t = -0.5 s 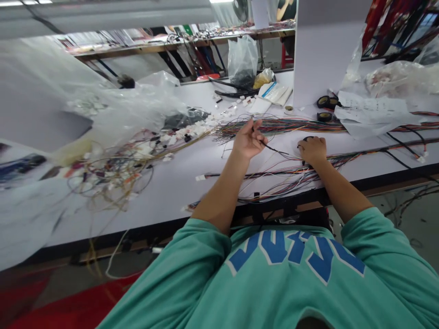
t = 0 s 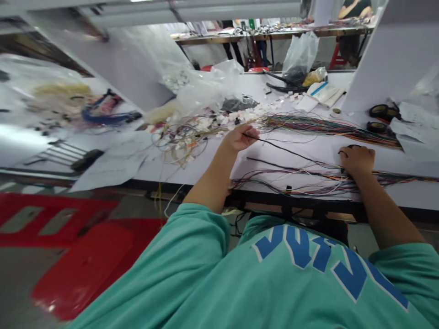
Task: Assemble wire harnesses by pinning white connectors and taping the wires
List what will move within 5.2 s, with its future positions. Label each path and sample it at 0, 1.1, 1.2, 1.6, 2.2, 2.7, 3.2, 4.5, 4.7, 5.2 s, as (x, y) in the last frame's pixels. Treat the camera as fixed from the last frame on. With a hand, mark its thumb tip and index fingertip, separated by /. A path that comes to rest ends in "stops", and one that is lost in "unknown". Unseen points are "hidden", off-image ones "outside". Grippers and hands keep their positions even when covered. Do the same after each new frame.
wire harness with white connectors: (305, 166) (290, 172) (291, 171) (303, 163) (323, 177) (325, 176) (329, 174) (316, 168) (315, 168) (321, 170)
black tape roll: (353, 148) (353, 148) (353, 148) (353, 148) (353, 148) (353, 148) (353, 148) (326, 173) (325, 173) (322, 151)
left hand: (251, 125)/(254, 126) (226, 168)/(220, 157) (225, 157)/(213, 146) (227, 82)/(250, 87) (340, 192)/(321, 196) (321, 178)/(318, 176) (309, 166)/(309, 166) (316, 164)/(309, 164) (317, 162)/(307, 166) (325, 169)/(305, 153)
right hand: (343, 152)/(341, 151) (343, 152)/(342, 150) (343, 152)/(342, 150) (341, 152)/(344, 142) (322, 169)/(313, 164) (331, 162)/(335, 156) (359, 142)/(356, 139) (320, 182)/(317, 165) (319, 183)/(316, 166) (321, 170)/(312, 161)

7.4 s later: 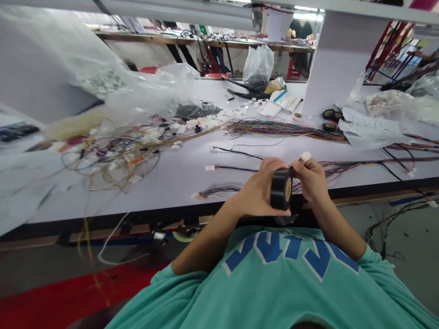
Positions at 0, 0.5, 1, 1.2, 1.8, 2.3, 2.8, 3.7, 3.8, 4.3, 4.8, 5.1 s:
wire harness with white connectors: (298, 170) (292, 169) (291, 174) (296, 169) (294, 166) (295, 170) (294, 168) (301, 167) (303, 167) (277, 154) (224, 153) (229, 157)
black tape roll: (281, 188) (280, 156) (270, 158) (270, 170) (281, 154) (272, 157) (282, 155) (273, 167) (283, 190) (281, 176) (245, 159) (242, 152)
left hand: (291, 217)/(288, 172) (282, 169)/(280, 176) (271, 164)/(284, 166) (287, 193)/(282, 162) (286, 168)/(286, 176) (277, 163)/(283, 167) (284, 170)/(284, 170) (285, 193)/(285, 156) (293, 222)/(294, 171) (274, 149)/(270, 159) (224, 146)/(228, 153) (227, 159)/(230, 158)
right hand: (292, 161)/(298, 170) (286, 168)/(290, 166) (282, 174)/(289, 176) (290, 162)/(296, 169) (288, 163)/(295, 161) (287, 169)/(296, 174) (293, 160)/(299, 172) (295, 160)/(302, 167) (297, 158)/(304, 165) (270, 145)/(275, 144) (238, 172)/(239, 148) (229, 157)/(227, 160)

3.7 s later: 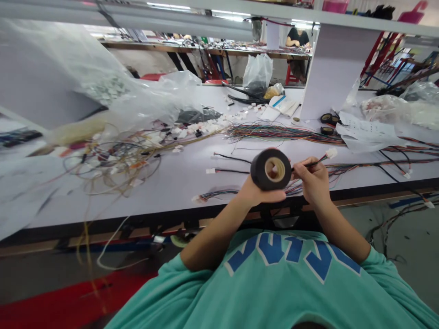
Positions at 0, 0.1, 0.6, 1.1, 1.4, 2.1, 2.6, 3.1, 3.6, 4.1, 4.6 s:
wire harness with white connectors: (299, 169) (301, 169) (276, 157) (225, 157) (229, 161) (216, 164) (223, 164) (227, 169) (234, 163) (244, 165) (243, 166)
black tape roll: (272, 170) (282, 192) (280, 179) (245, 162) (241, 156) (240, 171) (243, 184) (255, 176) (249, 182) stops
left hand: (284, 194)/(284, 159) (292, 223)/(292, 173) (273, 152)/(269, 162) (224, 150)/(228, 156) (227, 163)/(231, 162) (209, 156)/(215, 161) (207, 155)/(215, 157) (209, 156)/(214, 161) (210, 145)/(215, 150) (244, 164)/(246, 168) (243, 160)/(245, 167)
right hand: (294, 163)/(300, 169) (295, 161)/(302, 168) (269, 149)/(274, 148) (238, 175)/(239, 152) (229, 161)/(227, 163) (241, 188)/(230, 184) (249, 171)/(227, 166) (252, 192)/(241, 182) (243, 169)/(241, 172) (249, 168)/(249, 168) (248, 205)/(244, 207)

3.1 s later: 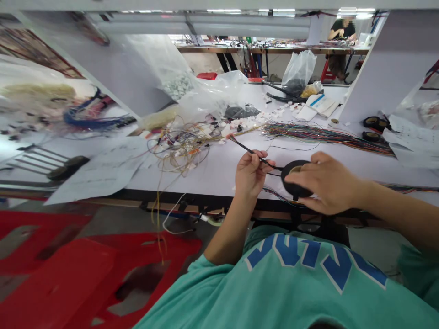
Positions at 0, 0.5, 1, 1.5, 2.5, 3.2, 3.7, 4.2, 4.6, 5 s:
wire harness with white connectors: (271, 167) (278, 163) (284, 165) (284, 166) (292, 169) (297, 169) (299, 170) (297, 169) (305, 165) (309, 169)
black tape roll: (298, 179) (287, 183) (285, 181) (286, 182) (296, 185) (299, 187) (299, 190) (305, 189) (298, 184) (308, 188)
left hand: (260, 154)/(259, 158) (264, 144)/(263, 148) (285, 164)/(285, 168) (286, 161)/(285, 168) (291, 155)/(288, 164) (289, 150)/(288, 159) (305, 169)/(303, 168) (298, 164)/(297, 170) (306, 165)/(307, 169) (312, 164)/(311, 162)
right hand: (293, 195)/(283, 182) (284, 169)/(281, 172) (288, 169)/(287, 169) (287, 207)/(280, 207) (294, 207)/(286, 205) (301, 172)/(293, 174) (299, 174)/(301, 178) (309, 207)/(302, 207) (312, 172)/(303, 171) (313, 177)/(313, 177)

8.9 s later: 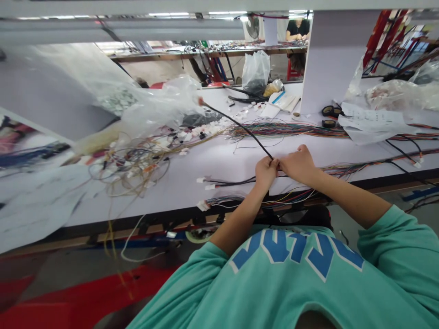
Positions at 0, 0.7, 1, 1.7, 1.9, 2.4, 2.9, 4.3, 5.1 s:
wire harness with white connectors: (278, 166) (280, 166) (273, 168) (248, 173) (259, 174) (302, 171) (296, 168) (246, 165) (239, 172)
black tape roll: (283, 165) (301, 147) (304, 147) (313, 142) (317, 139) (319, 162) (311, 146) hidden (274, 142)
left hand: (276, 160)/(278, 167) (273, 158)/(273, 163) (240, 155)/(240, 164) (179, 151)/(200, 153) (255, 135)/(261, 142) (309, 177)/(304, 164) (299, 166)/(290, 167) (223, 153)/(233, 159) (240, 166)/(242, 170)
right hand: (282, 162)/(284, 167) (298, 147)/(294, 148) (300, 150)/(297, 151) unknown

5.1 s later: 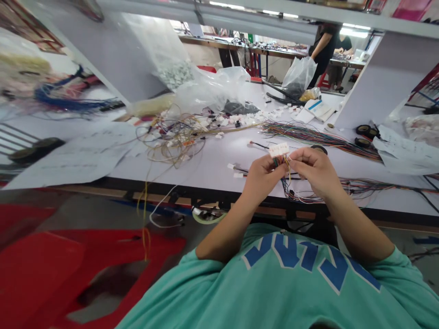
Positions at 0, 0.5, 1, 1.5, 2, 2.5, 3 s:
left hand: (288, 166)/(287, 170) (285, 168)/(286, 167) (283, 174)/(283, 177) (287, 172)/(288, 172) (290, 172)/(288, 172) (291, 165)/(286, 169) (282, 159)/(280, 159)
right hand: (287, 163)/(289, 163) (290, 166)/(291, 169) (288, 168)/(286, 170) (292, 169)/(295, 173) (291, 169)/(293, 171) (287, 170)/(291, 173) (298, 164)/(301, 165)

